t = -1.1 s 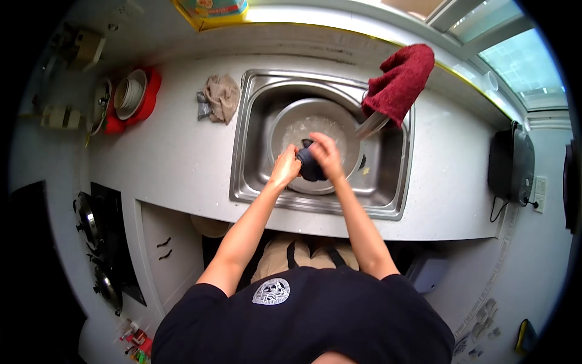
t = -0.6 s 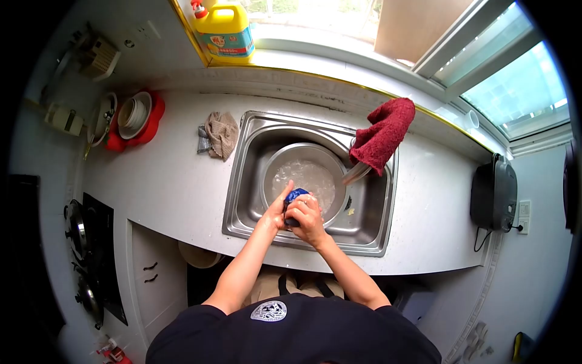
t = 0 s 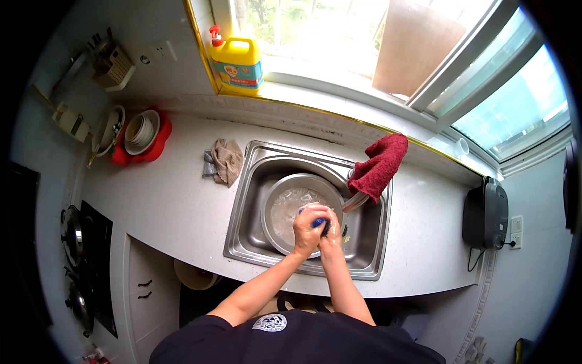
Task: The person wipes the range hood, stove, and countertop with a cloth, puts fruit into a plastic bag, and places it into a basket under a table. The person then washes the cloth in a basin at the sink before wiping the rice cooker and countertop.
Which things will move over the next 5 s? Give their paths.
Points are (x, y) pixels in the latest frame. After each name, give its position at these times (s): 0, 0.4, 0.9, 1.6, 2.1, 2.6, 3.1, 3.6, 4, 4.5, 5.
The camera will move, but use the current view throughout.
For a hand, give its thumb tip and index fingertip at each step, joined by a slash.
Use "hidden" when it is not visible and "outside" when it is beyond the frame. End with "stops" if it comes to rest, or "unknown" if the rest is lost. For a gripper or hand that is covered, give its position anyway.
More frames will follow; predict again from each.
blue and gray cloth: (317, 222) (318, 225) (313, 237) (320, 239) (407, 233) (445, 236) (445, 248) (469, 253) (509, 240) (499, 213) (504, 203)
left hand: (323, 221)/(326, 217) (328, 243)/(331, 239) (326, 263)/(324, 259) (324, 233)/(326, 231) (401, 223)/(404, 218) (444, 225)/(444, 226) (433, 239)/(430, 240) (473, 259)/(474, 249) (490, 252)/(492, 239) (487, 245)/(491, 233) (424, 272)/(422, 257)
right hand: (328, 209)/(326, 207) (315, 217)/(304, 211) (296, 236)/(294, 236) (323, 224)/(317, 223) (431, 227)/(424, 226) (452, 239)/(441, 236) (463, 238)/(453, 236) (471, 247)/(463, 244) (504, 243)/(511, 237) (497, 219)/(501, 210) (502, 206)/(506, 202)

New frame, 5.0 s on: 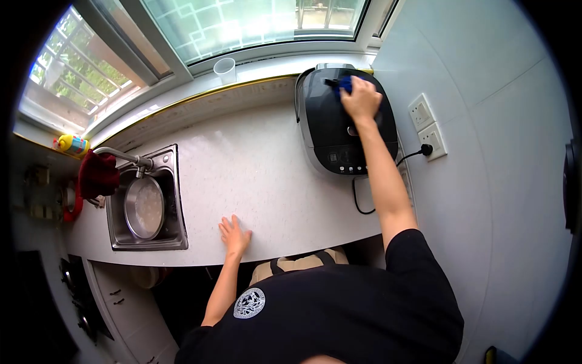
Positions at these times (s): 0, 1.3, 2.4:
blue and gray cloth: (345, 87) (320, 68) (305, 62)
right hand: (343, 94)/(352, 83) (321, 75)/(323, 65) (304, 68)/(310, 64)

